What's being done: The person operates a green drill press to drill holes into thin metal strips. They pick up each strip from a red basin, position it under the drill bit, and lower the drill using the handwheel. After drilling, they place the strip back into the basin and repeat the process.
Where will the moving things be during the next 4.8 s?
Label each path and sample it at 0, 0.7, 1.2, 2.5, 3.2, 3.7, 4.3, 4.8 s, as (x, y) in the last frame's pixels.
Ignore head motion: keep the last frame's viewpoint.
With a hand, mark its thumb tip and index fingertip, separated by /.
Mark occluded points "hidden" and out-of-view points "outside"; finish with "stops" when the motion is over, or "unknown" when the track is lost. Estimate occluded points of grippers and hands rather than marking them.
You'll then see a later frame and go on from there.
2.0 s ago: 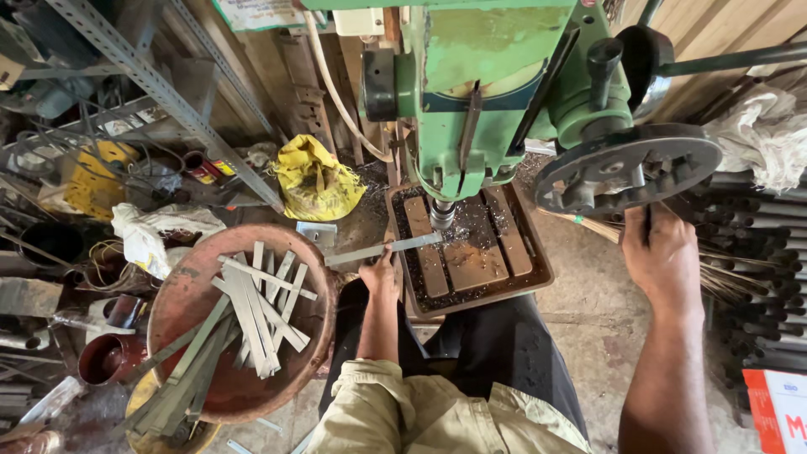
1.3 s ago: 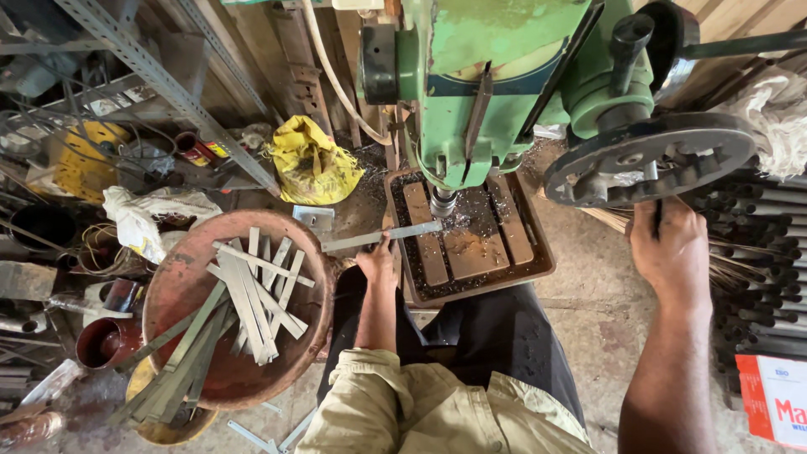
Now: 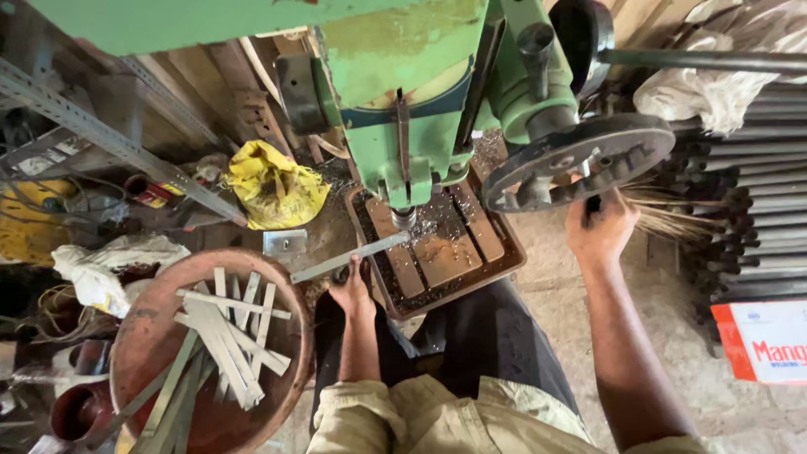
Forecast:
flat metal strip: (351, 257) (352, 257) (354, 257) (354, 254) (352, 254) (355, 252) (357, 254) (298, 289)
black drill press handwheel: (577, 164) (570, 164) (573, 164) (573, 149) (581, 132) (578, 130) (583, 135) (557, 134)
left hand: (354, 258)/(342, 257) (344, 265)/(341, 263) (375, 252)/(356, 252) (374, 244)/(348, 249) (368, 245)/(353, 251) (371, 245)/(362, 248) (375, 245)/(363, 251) (307, 283)/(303, 287)
right hand: (583, 188)/(589, 164) (584, 186)/(589, 177) (582, 185)/(589, 174) (578, 176)/(579, 172) (576, 176)/(577, 181) (574, 173)/(592, 164) (576, 171)/(584, 152) (593, 184)/(589, 188)

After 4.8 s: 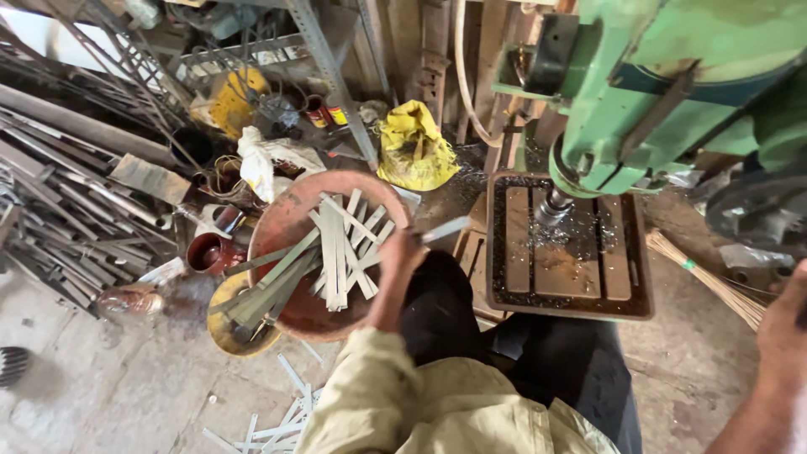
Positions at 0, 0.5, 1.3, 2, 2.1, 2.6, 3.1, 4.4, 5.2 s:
flat metal strip: hidden hidden (342, 252) (462, 246) (463, 256) (465, 243) (466, 246) stops
black drill press handwheel: (772, 212) (780, 232) outside outside outside outside outside outside (799, 234)
left hand: (426, 239)/(419, 242) (336, 294)/(323, 289) (346, 268)/(341, 268) (459, 251)/(456, 238) (478, 254)/(467, 244) (483, 251)/(465, 242) (483, 251)/(469, 245) (486, 244)/(468, 243) (483, 247)/(480, 243)
right hand: (794, 283)/(782, 286) (795, 285)/(777, 289) (802, 279)/(798, 269) outside outside outside outside (789, 273)/outside (786, 274)/outside

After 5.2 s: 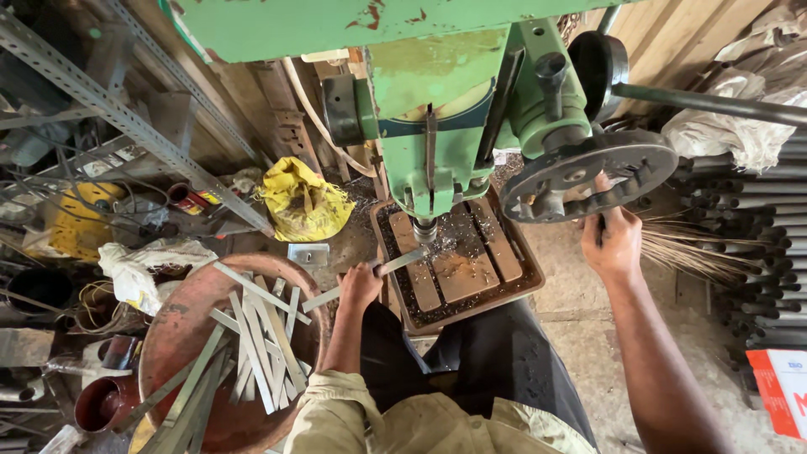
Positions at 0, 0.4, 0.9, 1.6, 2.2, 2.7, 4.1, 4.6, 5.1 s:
flat metal strip: (363, 279) (363, 279) (364, 277) (362, 276) (306, 269) (343, 275) (359, 269) stops
left hand: (381, 268)/(378, 265) (384, 265)/(375, 266) (384, 264)/(372, 270) (379, 263)/(369, 267) (321, 268)/(316, 259) (345, 274)/(318, 275) (364, 265)/(346, 266) (364, 265)/(351, 262) (365, 269)/(355, 272)
right hand: (594, 209)/(599, 169) (592, 206)/(601, 168) (590, 204)/(601, 163) (586, 201)/(599, 165) (598, 215)/(609, 173) (597, 216)/(606, 171) (602, 220)/(616, 176) (602, 220)/(615, 172) (598, 215)/(608, 172)

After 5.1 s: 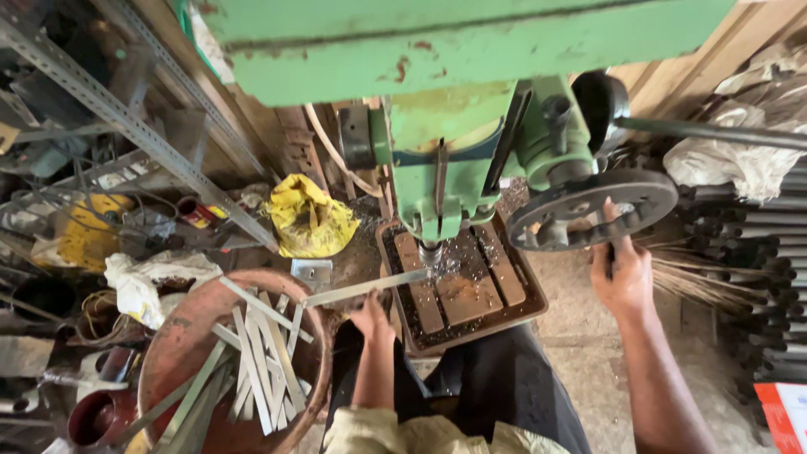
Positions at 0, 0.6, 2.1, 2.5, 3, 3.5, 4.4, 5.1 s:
black drill press handwheel: (591, 211) (592, 208) (582, 199) (582, 199) (582, 199) (588, 200) (590, 201) (611, 202)
left hand: (371, 289)/(361, 292) (394, 277)/(383, 270) (403, 276)/(380, 276) (403, 278)/(382, 278) (403, 280)/(382, 282) (391, 273)/(379, 283) (386, 283)/(376, 289) (218, 446)/(201, 449)
right hand: (601, 242)/(610, 201) (602, 238)/(611, 199) (598, 231)/(607, 191) (596, 231)/(606, 192) (594, 230)/(606, 190) (595, 231)/(605, 192) (594, 241)/(603, 211) (608, 255)/(618, 234)

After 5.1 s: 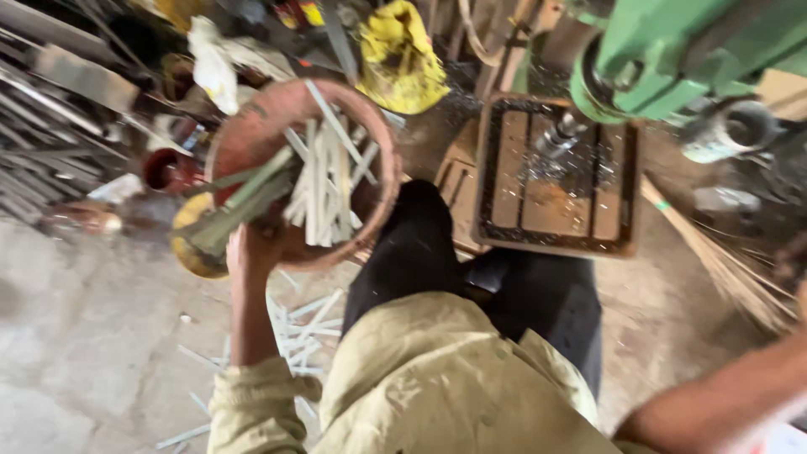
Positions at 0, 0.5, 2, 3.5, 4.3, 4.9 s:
black drill press handwheel: outside outside (797, 110) outside outside outside
left hand: (290, 224)/(275, 220) (376, 196)/(365, 179) (502, 3)/outside (483, 151)/(474, 143) (485, 158)/(468, 150) (481, 152)/(464, 140)
right hand: (801, 233)/outside outside (798, 163)/outside outside outside outside

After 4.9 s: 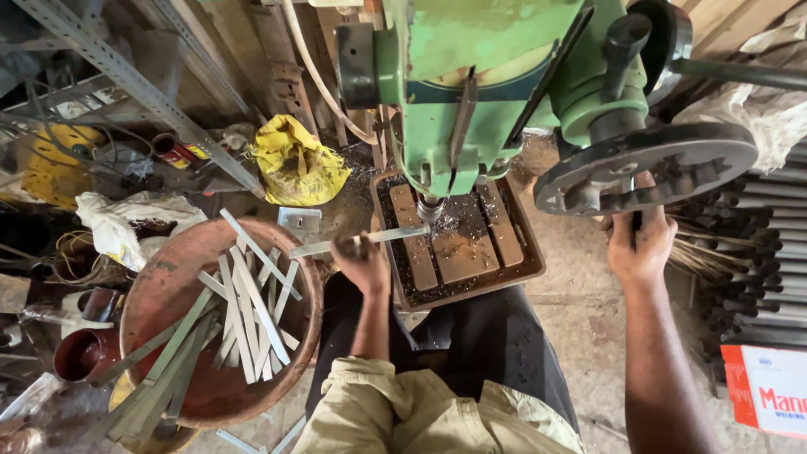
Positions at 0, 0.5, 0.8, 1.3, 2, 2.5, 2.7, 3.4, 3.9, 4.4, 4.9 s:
flat metal strip: (359, 240) (359, 243) (359, 243) (359, 243) (361, 243) (361, 242) (360, 244) (365, 239) (359, 241) (360, 237) (283, 205)
black drill press handwheel: (644, 169) (645, 168) (647, 162) (651, 168) (621, 168) (594, 165) (587, 166) (587, 161) (581, 155) (593, 156) (606, 163)
left hand: (366, 237)/(347, 232) (383, 241)/(387, 235) (385, 239)/(388, 235) (385, 238)/(389, 232) (389, 239)/(375, 237) (390, 233)/(374, 227) (389, 232)/(372, 224) (392, 228)/(365, 224) (386, 229)/(371, 237) (391, 226)/(362, 225) (292, 200)/(280, 192)
right hand: (620, 198)/(636, 165) (623, 198)/(632, 168) (624, 204)/(639, 170) (621, 201)/(631, 175) (620, 198)/(637, 162) (622, 193)/(640, 156) (625, 192)/(642, 153) (628, 188)/(648, 147) (618, 183)/(638, 143) (626, 189)/(645, 145) (643, 201)/(653, 176)

